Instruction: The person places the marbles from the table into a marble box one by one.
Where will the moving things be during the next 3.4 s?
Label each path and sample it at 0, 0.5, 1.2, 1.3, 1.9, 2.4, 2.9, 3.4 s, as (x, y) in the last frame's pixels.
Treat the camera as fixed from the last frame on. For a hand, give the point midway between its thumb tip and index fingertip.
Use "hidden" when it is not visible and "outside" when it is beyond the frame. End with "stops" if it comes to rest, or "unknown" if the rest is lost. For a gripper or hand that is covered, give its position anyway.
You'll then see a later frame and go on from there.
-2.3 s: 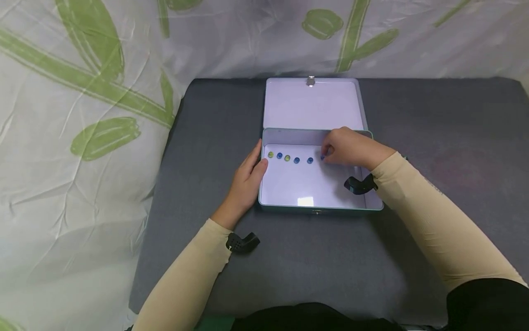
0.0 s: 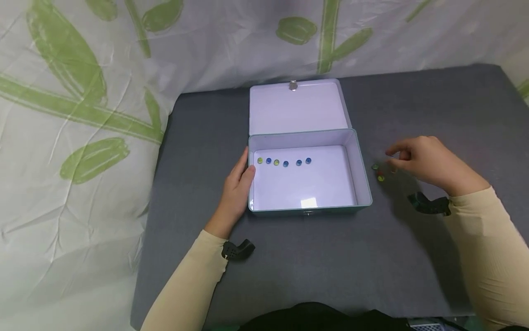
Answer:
brownish glass marble: (393, 171) (392, 171) (389, 168) (384, 164) (366, 141) (327, 143) (314, 148) (313, 155)
right hand: (381, 159) (389, 172) (383, 169) (380, 165) (360, 146) (322, 150) (309, 150) (311, 156)

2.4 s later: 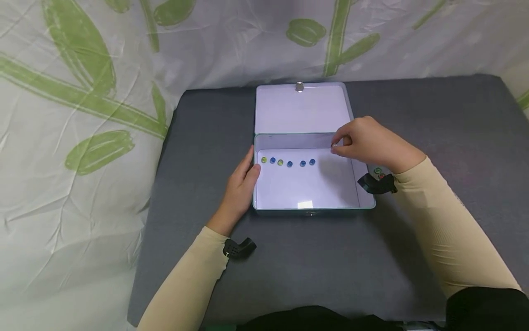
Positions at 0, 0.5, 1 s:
brownish glass marble: (333, 145) (319, 150) (318, 156)
right hand: (328, 152) (314, 152) (315, 157)

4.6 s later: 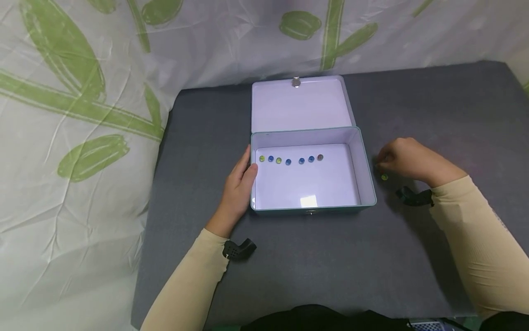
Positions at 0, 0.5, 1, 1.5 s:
green glass marble: (378, 163) (376, 152) (362, 130) (328, 136)
right hand: (373, 166) (372, 153) (360, 134) (324, 140)

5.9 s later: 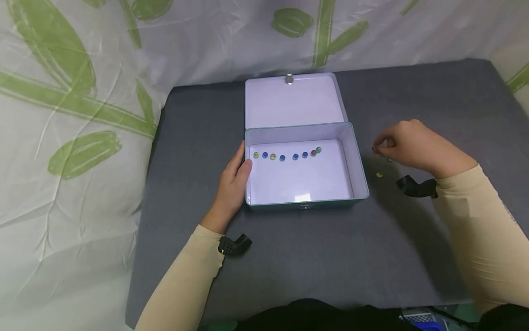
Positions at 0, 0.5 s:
red glass marble: (374, 149) (341, 134)
right hand: (369, 151) (338, 137)

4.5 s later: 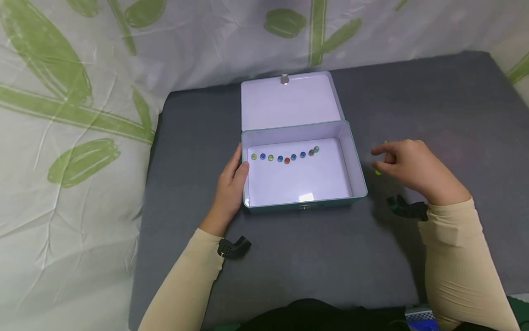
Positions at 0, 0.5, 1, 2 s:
yellow glass marble: (378, 172) (378, 172) (380, 172) (362, 130)
right hand: (366, 160) (371, 172) (375, 173) (356, 135)

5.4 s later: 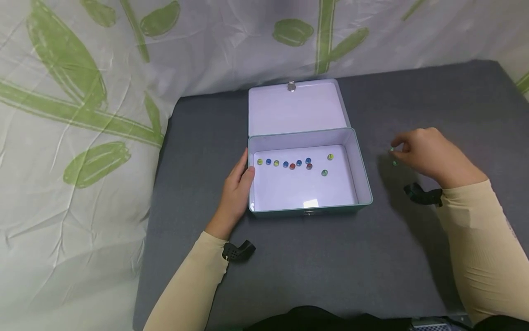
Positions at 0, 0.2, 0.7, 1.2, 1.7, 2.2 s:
green glass marble: (394, 163) (394, 163) (394, 162) (391, 151) (356, 128) (316, 124)
right hand: (385, 152) (390, 159) (390, 162) (383, 153) (352, 132) (313, 128)

